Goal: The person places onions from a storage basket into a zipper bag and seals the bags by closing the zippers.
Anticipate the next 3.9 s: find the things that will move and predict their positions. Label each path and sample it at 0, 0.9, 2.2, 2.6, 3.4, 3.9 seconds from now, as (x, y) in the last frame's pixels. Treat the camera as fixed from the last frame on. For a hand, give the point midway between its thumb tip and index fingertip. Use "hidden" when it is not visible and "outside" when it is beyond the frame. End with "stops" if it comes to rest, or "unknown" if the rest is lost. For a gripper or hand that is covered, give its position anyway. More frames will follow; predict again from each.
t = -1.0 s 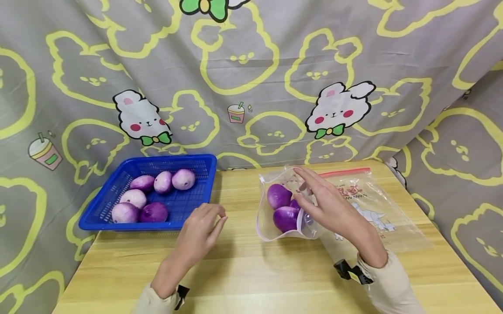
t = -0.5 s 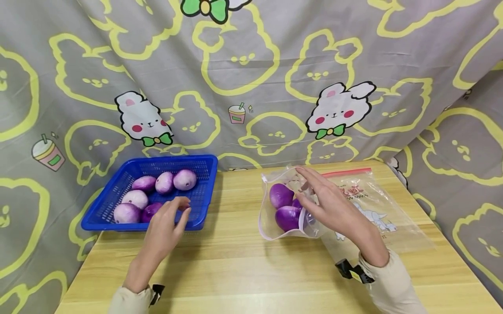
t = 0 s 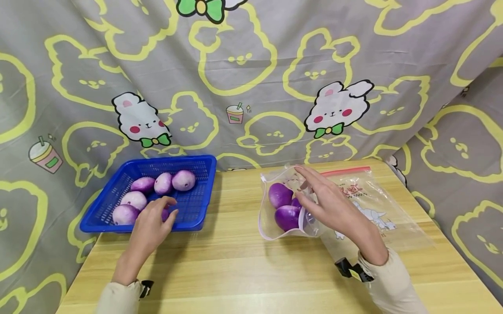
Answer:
dark purple onion: (163, 214) (160, 213) (167, 197) (173, 194) (194, 187) (214, 189)
left hand: (174, 209) (163, 207) (170, 193) (176, 192) (199, 189) (217, 192)

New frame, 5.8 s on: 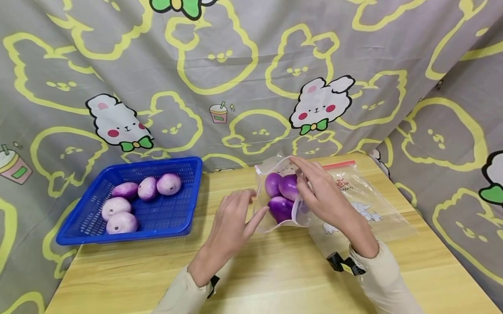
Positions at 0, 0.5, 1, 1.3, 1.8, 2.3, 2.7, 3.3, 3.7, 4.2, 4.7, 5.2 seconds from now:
frosted zipper bag with white slider: (284, 196) (279, 189) (269, 178) (284, 174) (291, 185) (278, 201) (272, 202) (272, 198) stops
dark purple onion: (289, 186) (288, 183) (280, 176) (294, 171) hidden hidden hidden hidden hidden hidden hidden hidden
left hand: (264, 204) (247, 205) (226, 172) (231, 175) (255, 192) (245, 210) (215, 212) (187, 200) (169, 197) (162, 187) (166, 185) (172, 189)
right hand: (295, 167) (299, 167) (302, 148) (315, 137) (299, 157) (275, 171) (270, 178) (271, 173) (272, 173) stops

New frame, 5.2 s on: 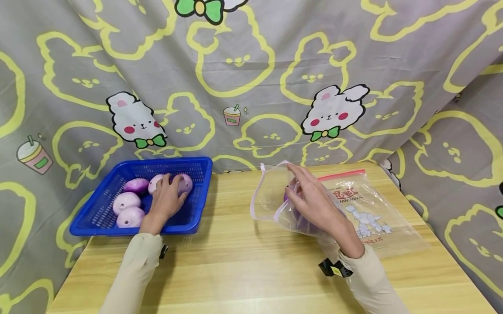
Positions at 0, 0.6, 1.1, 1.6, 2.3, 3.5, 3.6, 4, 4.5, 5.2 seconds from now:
purple and white onion: (182, 184) (186, 195) (181, 189) (185, 186) (203, 181) (240, 194) (243, 194) (258, 201) (265, 205) (275, 213)
left hand: (182, 187) (184, 193) (184, 189) (187, 182) (202, 176) (239, 194) (242, 194) (255, 201) (265, 205) (270, 210)

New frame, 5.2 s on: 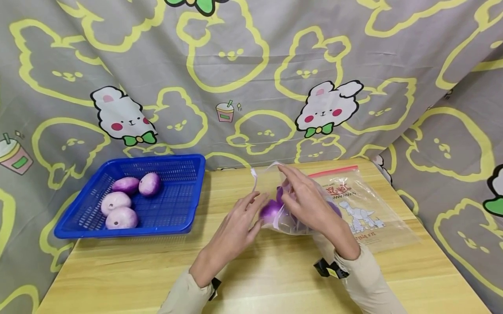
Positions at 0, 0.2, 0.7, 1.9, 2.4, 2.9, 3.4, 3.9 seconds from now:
purple and white onion: (271, 212) (288, 215) stops
left hand: (266, 209) (263, 211) (253, 209) (206, 192) (184, 197) (158, 202) (131, 205) (123, 214)
right hand: (282, 178) (284, 178) (287, 176) (292, 174) stops

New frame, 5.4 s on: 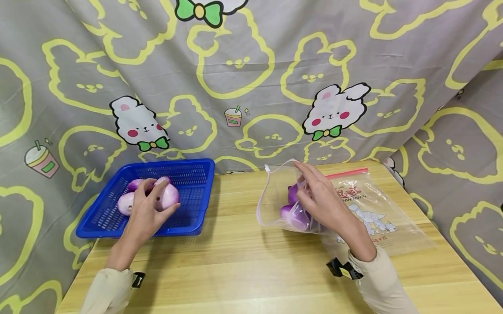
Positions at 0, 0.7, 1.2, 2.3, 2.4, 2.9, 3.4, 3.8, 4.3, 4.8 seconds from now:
pale purple onion: (166, 197) (197, 191) (226, 189) (270, 191) (273, 191) (282, 193) (284, 194) (284, 194) (292, 193) (292, 193)
left hand: (171, 194) (198, 190) (225, 192) (274, 196) (277, 195) (287, 197) (290, 197) (292, 197) (281, 190) (266, 177)
right hand: (298, 175) (298, 175) (300, 174) (298, 175) (298, 175) (298, 175) (299, 175) (300, 175) (305, 173) (308, 174)

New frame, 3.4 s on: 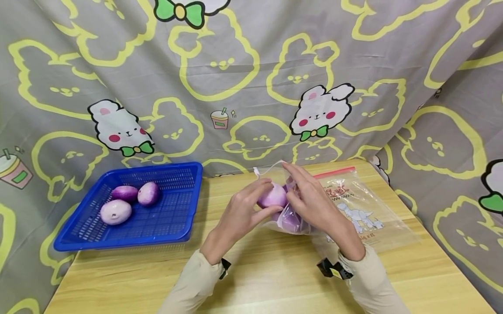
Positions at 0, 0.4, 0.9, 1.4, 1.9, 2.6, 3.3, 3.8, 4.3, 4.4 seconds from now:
frosted zipper bag with white slider: (284, 201) (284, 201) (286, 200) (284, 204) (288, 211) (273, 207) (261, 202) stops
purple and white onion: (288, 221) (288, 221) (288, 221) (288, 221) (298, 232) (295, 208) (282, 195) (273, 197) hidden hidden
pale purple onion: (272, 196) (272, 196) (279, 196) (279, 196) (280, 201) (256, 198) (248, 198) (246, 206) (243, 211) (242, 210)
left hand: (278, 199) (280, 199) (268, 193) (254, 179) (250, 188) (216, 170) (207, 184) (217, 189) stops
right hand: (286, 177) (288, 176) (293, 174) (295, 175) (290, 199) (329, 192) (318, 161) (276, 182) (216, 187) (219, 187)

